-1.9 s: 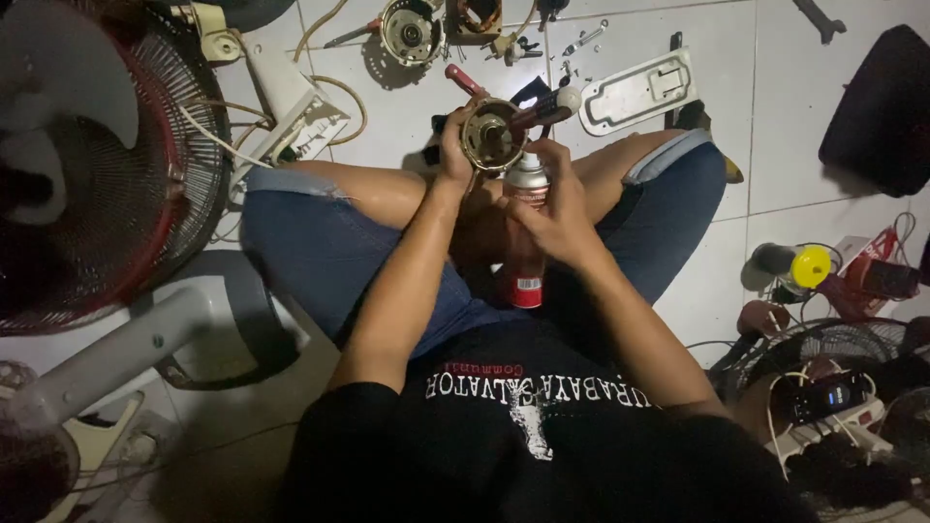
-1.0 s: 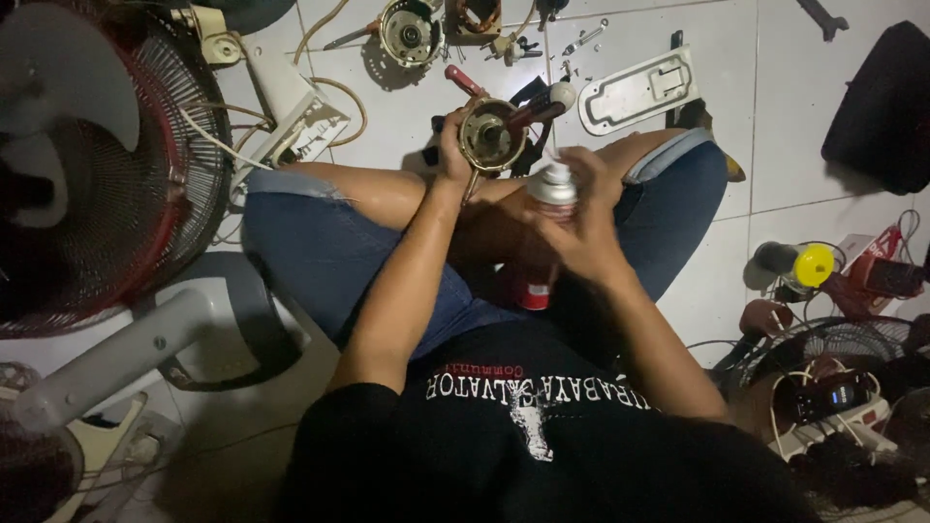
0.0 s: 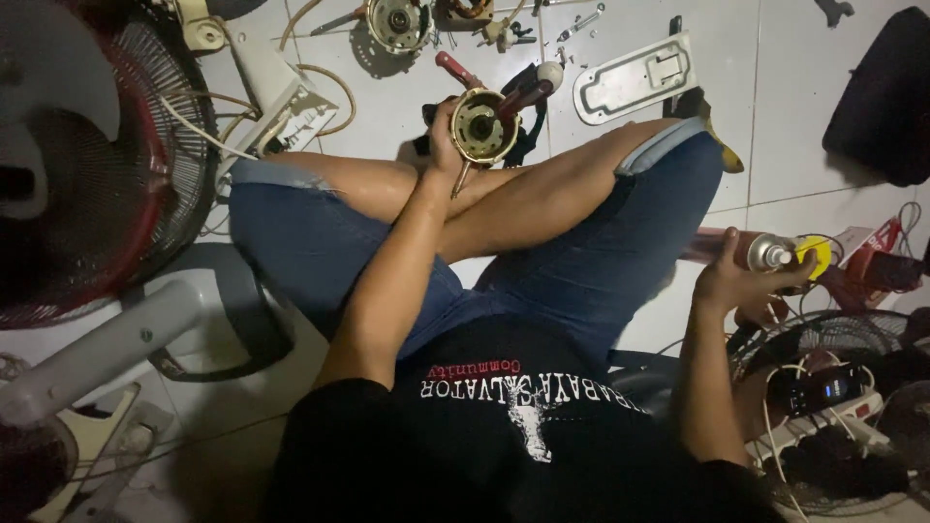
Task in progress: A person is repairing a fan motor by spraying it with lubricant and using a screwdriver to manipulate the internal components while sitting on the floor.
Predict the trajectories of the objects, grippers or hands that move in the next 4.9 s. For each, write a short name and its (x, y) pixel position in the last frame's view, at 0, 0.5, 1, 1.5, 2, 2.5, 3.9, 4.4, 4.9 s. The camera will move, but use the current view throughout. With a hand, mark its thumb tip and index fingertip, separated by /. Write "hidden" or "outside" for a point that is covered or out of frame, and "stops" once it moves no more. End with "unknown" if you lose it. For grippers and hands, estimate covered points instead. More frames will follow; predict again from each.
round metal motor housing: (482, 126) (481, 125) (481, 127) (481, 116) (506, 118) (472, 126) (477, 118) stops
red lubricant spray can: (741, 250) (723, 261) (730, 258) (730, 258) (730, 258) (730, 258) (499, 235) (492, 216) (490, 217)
red screwdriver with white cap: (529, 92) (531, 93) (534, 99) (468, 161) (463, 135) (440, 154) (450, 141) stops
left hand: (450, 106)/(471, 101) (449, 103)/(474, 89) (453, 107)/(476, 89) (457, 109)/(465, 86) (497, 113)/(502, 98) (454, 75)/(451, 97) (443, 90)/(475, 81) (444, 88)/(468, 76) (448, 90)/(480, 81)
right hand: (732, 231)/(812, 257) (714, 254)/(783, 270) (537, 117)/(579, 53) (451, 191)/(455, 140) (431, 178)/(482, 99) (696, 245)/(711, 236) (474, 228)/(517, 171) (475, 214)/(509, 169) (474, 215)/(506, 172)

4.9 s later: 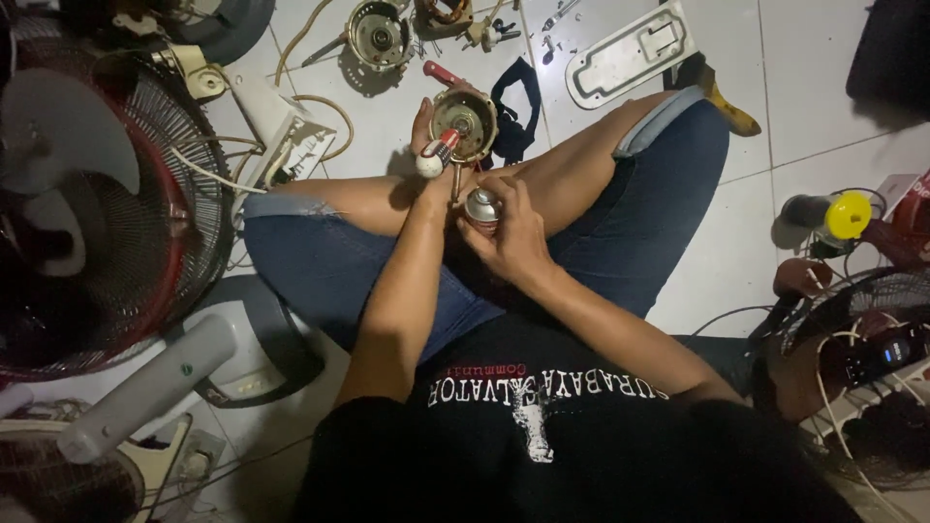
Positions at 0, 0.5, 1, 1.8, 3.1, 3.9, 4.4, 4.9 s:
left hand: (427, 103)/(458, 89) (430, 102)/(436, 93) (430, 92)/(450, 85) (422, 102)/(450, 100) (427, 104)/(433, 112) (433, 102)/(435, 115) (429, 99)/(436, 115) (432, 102)/(429, 117)

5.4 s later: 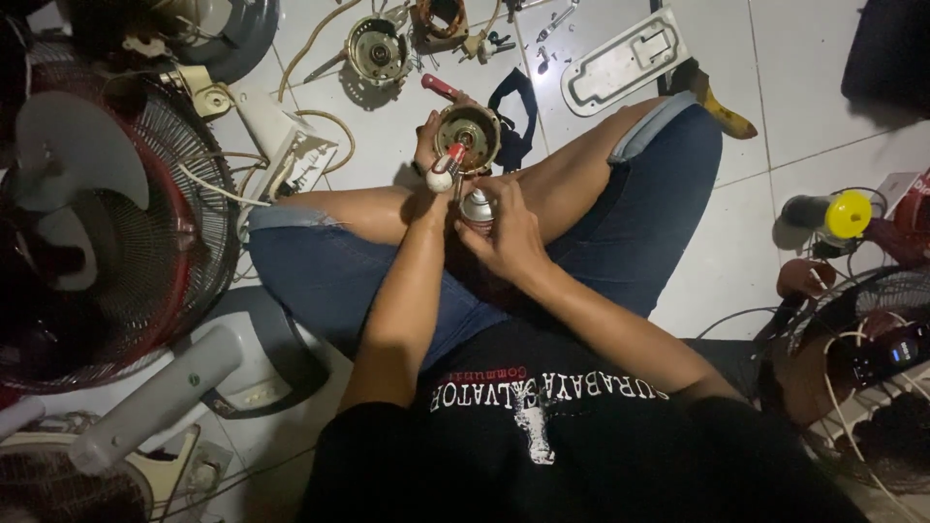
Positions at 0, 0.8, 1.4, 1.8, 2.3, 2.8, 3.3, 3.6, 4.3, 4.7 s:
red lubricant spray can: (478, 219) (490, 231) (504, 231) stops
left hand: (429, 114)/(433, 122) (432, 113)/(439, 114) (431, 117)/(443, 112) (447, 114)/(449, 106) (433, 117)/(438, 113) (444, 120)/(448, 105) (438, 114)/(445, 114) stops
right hand: (456, 225)/(477, 176) (463, 219)/(488, 167) (479, 210)/(510, 160) (481, 207)/(513, 160) (481, 214)/(511, 162) (478, 215)/(506, 161) (483, 208)/(510, 158) stops

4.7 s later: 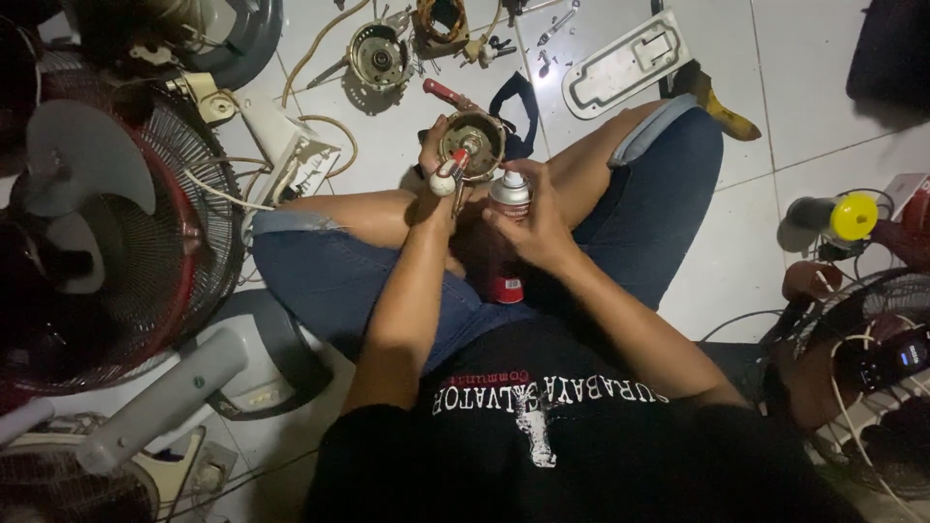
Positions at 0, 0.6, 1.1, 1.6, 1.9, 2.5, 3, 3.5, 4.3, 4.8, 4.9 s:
red lubricant spray can: (507, 234) (508, 235) (509, 234) (512, 234) (613, 225) (780, 214) (751, 218) (742, 226) (726, 235) stops
red screwdriver with white cap: (450, 170) (451, 168) (451, 169) (449, 169) (451, 170) (455, 165) (455, 165) (459, 161) (465, 155) stops
left hand: (434, 123)/(447, 119) (437, 122)/(442, 118) (438, 120)/(447, 116) (442, 122)/(443, 117) (432, 126)/(443, 118) (441, 123)/(460, 120) (470, 144)/(449, 122) (443, 121)/(449, 119) (445, 117)/(450, 115) (448, 109)/(461, 120) (444, 106)/(455, 117)
right hand: (486, 214)/(512, 165) (484, 217)/(512, 167) (487, 216)/(514, 167) (490, 221)/(523, 158) (587, 231)/(671, 173) (772, 198)/(881, 197) (733, 202)/(824, 202) (735, 219)/(807, 219) (570, 179)/(603, 142) (451, 167)/(447, 128) (458, 165)/(456, 125)

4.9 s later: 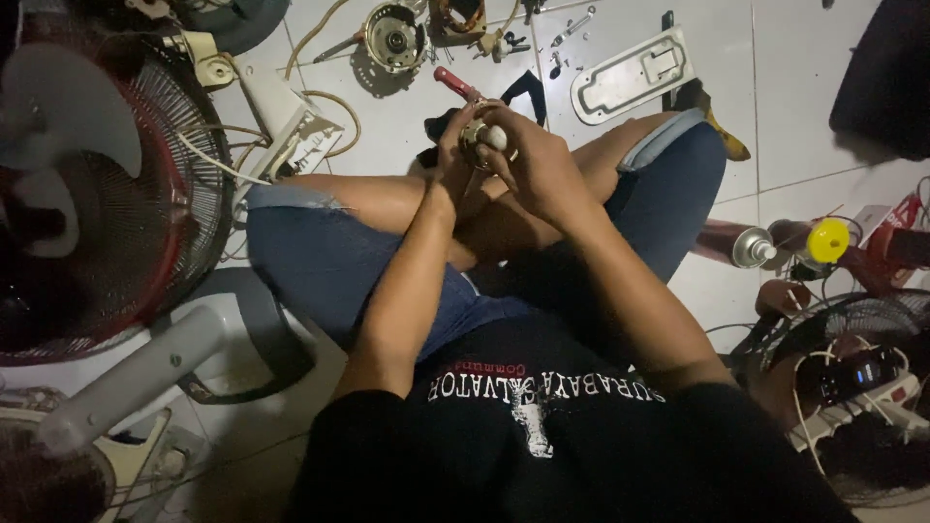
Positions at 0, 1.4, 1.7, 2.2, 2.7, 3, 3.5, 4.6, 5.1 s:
red screwdriver with white cap: (493, 138) (520, 160) (527, 142) (501, 143) (491, 132) (488, 139) (504, 159) (629, 88) (615, 116)
left hand: (466, 94)/(475, 107) (455, 101)/(471, 103) (453, 108)/(471, 109) (461, 106)/(478, 107) (472, 108)/(487, 115) (465, 105)/(477, 109) (461, 108)/(477, 106) (433, 101)/(470, 92) (428, 91)/(464, 88)
right hand: (482, 153)/(485, 112) (496, 175)/(506, 139) (524, 153)/(537, 122) (496, 154)/(510, 120) (474, 145)/(486, 108) (476, 151)/(486, 113) (506, 177)/(514, 139) (647, 92)/(642, 80) (636, 129)/(634, 104)

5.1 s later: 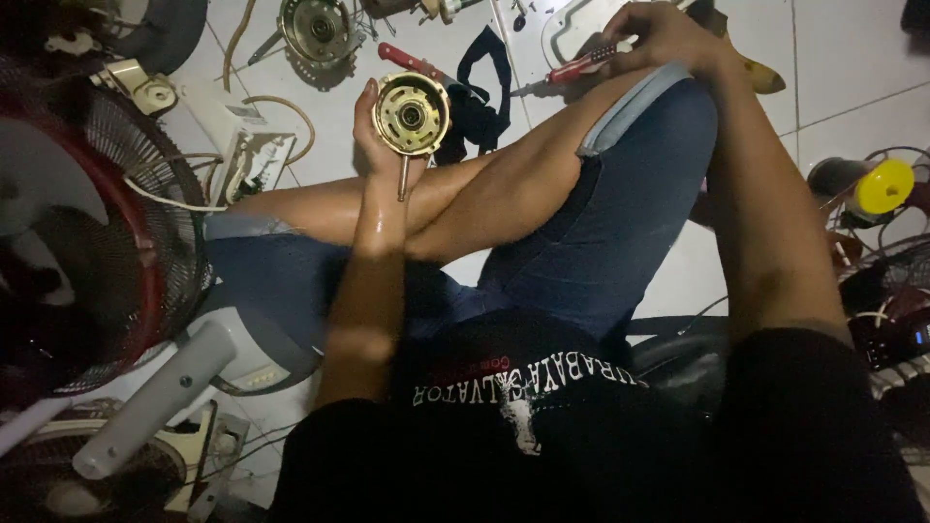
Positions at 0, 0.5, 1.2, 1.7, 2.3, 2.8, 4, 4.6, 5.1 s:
round metal motor housing: (411, 115) (404, 119) (395, 124) (381, 123) (404, 96) (400, 108) (403, 108) (416, 118) (400, 119)
red screwdriver with white cap: (578, 67) (549, 95) stops
black cloth rag: (475, 121) (475, 121) (475, 121) (462, 89) (452, 128) (425, 131) (415, 139) (426, 133) (416, 131)
left hand: (341, 84)/(382, 72) (363, 91)/(389, 90) (353, 99)/(395, 84) (333, 104)/(371, 77) (356, 92)/(378, 71) (368, 89)/(396, 73) (384, 91)/(399, 75) (397, 100)/(420, 86) (377, 88)/(401, 111)
right hand: (612, 74)/(609, 41) (583, 81)/(586, 76) (473, 150)/(480, 127) (439, 142)/(427, 122) (433, 128)/(428, 112) (410, 143)/(395, 131) (382, 149)/(393, 149) (404, 117)/(407, 109) (402, 161)/(387, 126)

